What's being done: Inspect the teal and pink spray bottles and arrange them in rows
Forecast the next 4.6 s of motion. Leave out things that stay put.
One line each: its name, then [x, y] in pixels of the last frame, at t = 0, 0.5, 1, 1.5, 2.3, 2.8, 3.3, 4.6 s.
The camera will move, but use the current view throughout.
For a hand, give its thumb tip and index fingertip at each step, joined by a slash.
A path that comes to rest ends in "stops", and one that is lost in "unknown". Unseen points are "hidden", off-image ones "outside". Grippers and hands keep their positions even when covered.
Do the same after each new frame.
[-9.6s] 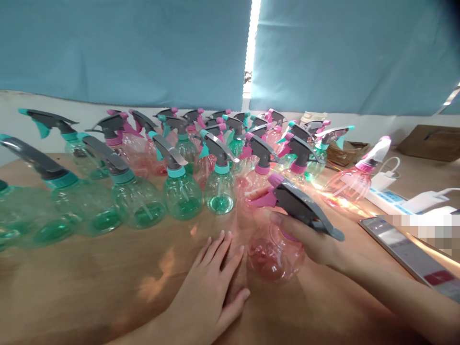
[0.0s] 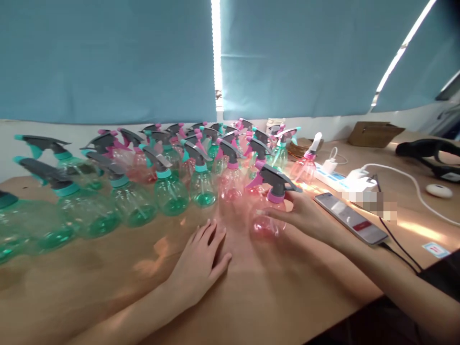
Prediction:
pink spray bottle: [268, 213] [291, 179] [282, 172] [282, 168] stops
pink spray bottle: [305, 169] [305, 169] [305, 169] [305, 169] [301, 167] [306, 187] [251, 224] [244, 217]
left hand: [228, 254]/[226, 232] [261, 249]/[260, 227] [278, 238]/[276, 219] [280, 233]/[280, 215] unknown
right hand: [265, 210]/[270, 201] [285, 169]/[294, 170] [277, 161]/[283, 158] [287, 164]/[292, 156] [299, 149]/[306, 155] [314, 172]/[314, 172] [257, 217]/[246, 203] [232, 199]/[232, 200]

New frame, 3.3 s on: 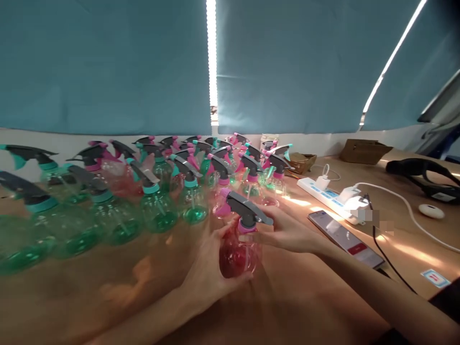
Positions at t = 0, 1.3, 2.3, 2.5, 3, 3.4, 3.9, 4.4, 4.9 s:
pink spray bottle: [241, 246] [233, 238] [235, 239] [236, 240] [234, 238] [234, 239] [232, 238] [234, 239] [236, 239]
left hand: [249, 273]/[235, 223] [216, 277]/[214, 247] stops
right hand: [245, 242]/[234, 226] [221, 219]/[220, 221] [224, 221]/[232, 229] [225, 220]/[233, 227] [223, 216]/[231, 222] [220, 217]/[213, 213] [220, 219]/[205, 205] [221, 222]/[215, 224] [229, 225]/[238, 224]

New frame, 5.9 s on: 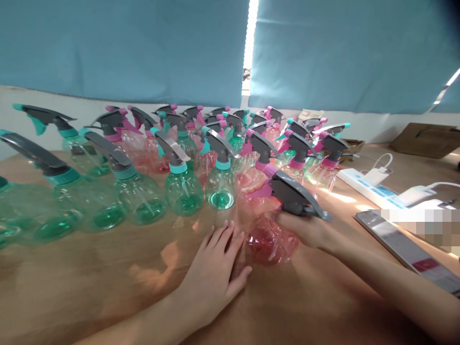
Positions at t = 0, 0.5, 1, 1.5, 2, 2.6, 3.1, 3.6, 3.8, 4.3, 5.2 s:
right hand: [271, 217]/[293, 220] [271, 216]/[272, 219] [270, 214]/[273, 216] [270, 214]/[275, 217] [272, 216]/[285, 218] [274, 216]/[291, 213] [271, 212]/[277, 214] [270, 211]/[260, 203] [269, 211]/[265, 208] [270, 213]/[260, 205] [275, 215]/[288, 214]

